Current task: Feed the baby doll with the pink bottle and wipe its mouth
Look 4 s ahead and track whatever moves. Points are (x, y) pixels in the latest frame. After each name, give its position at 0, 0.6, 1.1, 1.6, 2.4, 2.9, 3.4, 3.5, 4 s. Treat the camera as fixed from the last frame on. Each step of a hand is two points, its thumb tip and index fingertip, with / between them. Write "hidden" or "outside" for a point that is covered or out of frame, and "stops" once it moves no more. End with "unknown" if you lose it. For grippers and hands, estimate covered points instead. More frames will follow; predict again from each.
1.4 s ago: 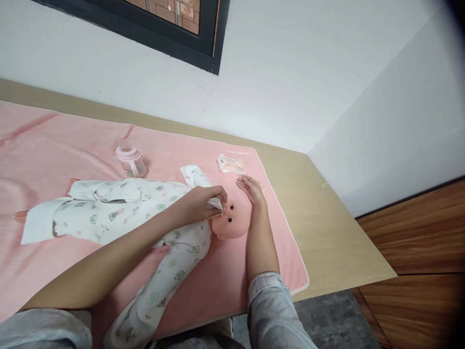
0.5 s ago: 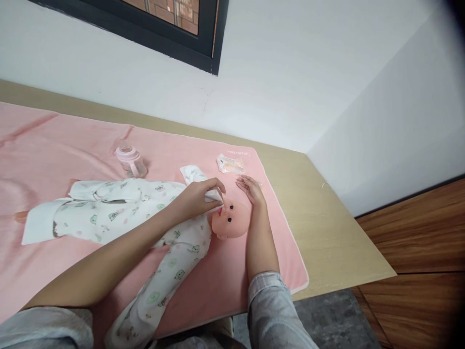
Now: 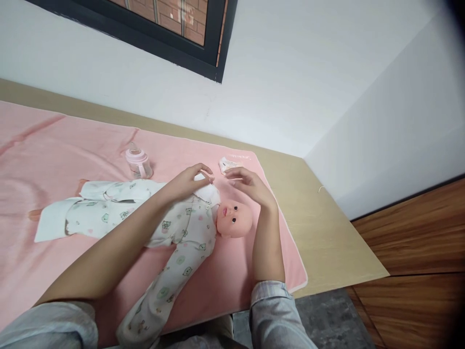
white tissue: (206, 190) (205, 192) (205, 189) (236, 173) (236, 167) stops
pink baby bottle: (139, 162) (139, 162) (139, 162) (139, 162) (139, 162) (139, 162) (141, 162) (141, 162) (146, 151)
clear bottle cap: hidden (249, 192) (249, 192) hidden hidden (249, 171) (258, 184) stops
left hand: (215, 178)/(213, 176) (206, 172)/(214, 177) (194, 193)/(212, 177) (177, 173)/(184, 154) (127, 150)/(118, 141) (132, 163)/(121, 144) (143, 169)/(140, 156) (142, 169)/(137, 158) (154, 156)/(142, 134)
right hand: (231, 182)/(226, 176) (199, 209)/(196, 190) (202, 200)/(206, 182) (243, 173)/(247, 161) (244, 163)/(238, 160) (249, 169)/(247, 165) (254, 188)/(259, 178) (255, 188)/(260, 179) (255, 185)/(265, 182)

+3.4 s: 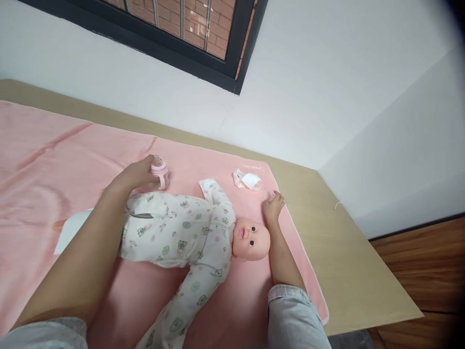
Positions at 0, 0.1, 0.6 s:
pink baby bottle: (160, 173) (160, 172) (167, 164)
left hand: (162, 180)/(159, 166) (160, 179)/(157, 168) (174, 170)/(163, 146)

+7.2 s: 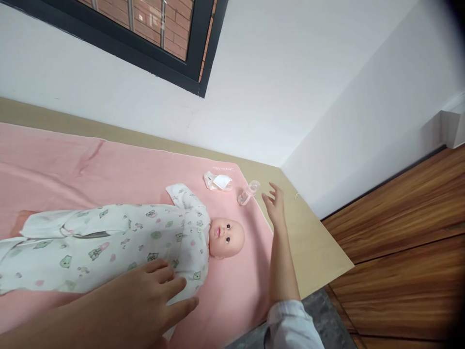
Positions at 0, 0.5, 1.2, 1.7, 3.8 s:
pink baby bottle: (246, 194) (247, 194) (245, 185) (205, 196) (116, 186)
clear bottle cap: (254, 186) (254, 187) (258, 179) (223, 186) (240, 200)
left hand: outside/(189, 310) (163, 336)/(194, 292) (191, 227)/(212, 204) (209, 211)/(204, 181) unknown
right hand: (263, 195)/(270, 186) (248, 190)/(261, 178) (247, 183)/(263, 171) (206, 204)/(229, 166) (246, 194)/(251, 192)

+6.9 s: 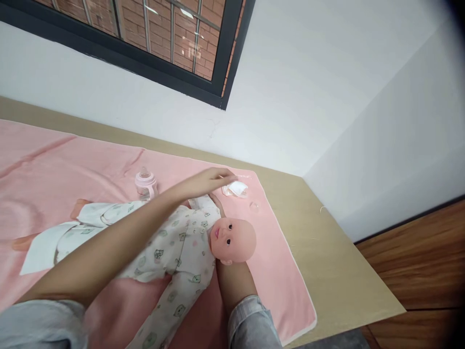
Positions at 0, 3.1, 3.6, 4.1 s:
pink baby bottle: (147, 185) (189, 224) stops
left hand: (236, 179)/(237, 182) (182, 231)/(196, 216) stops
right hand: (214, 242)/(218, 239) (207, 251)/(213, 251) (213, 256)/(222, 254) (229, 262)/(229, 263)

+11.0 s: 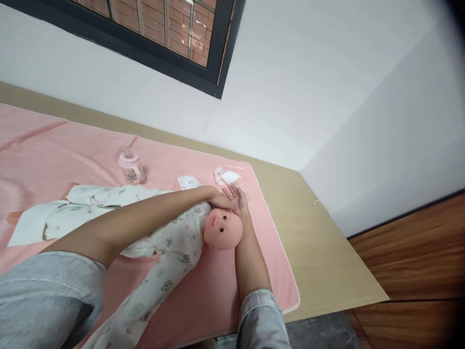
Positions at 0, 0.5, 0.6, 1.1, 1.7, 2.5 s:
white tissue: (231, 176) (231, 176) (231, 176) (228, 184) (219, 184) (200, 199)
left hand: (235, 212)/(229, 219) (224, 188)/(227, 191) (220, 184)/(225, 184) (219, 188)/(224, 179) (211, 178)/(219, 180) (206, 195)/(203, 196)
right hand: (237, 187)/(232, 184) (238, 187)/(236, 184) (240, 185)/(237, 184) (238, 183)/(236, 183) (226, 180)/(226, 174) (222, 183)/(225, 167)

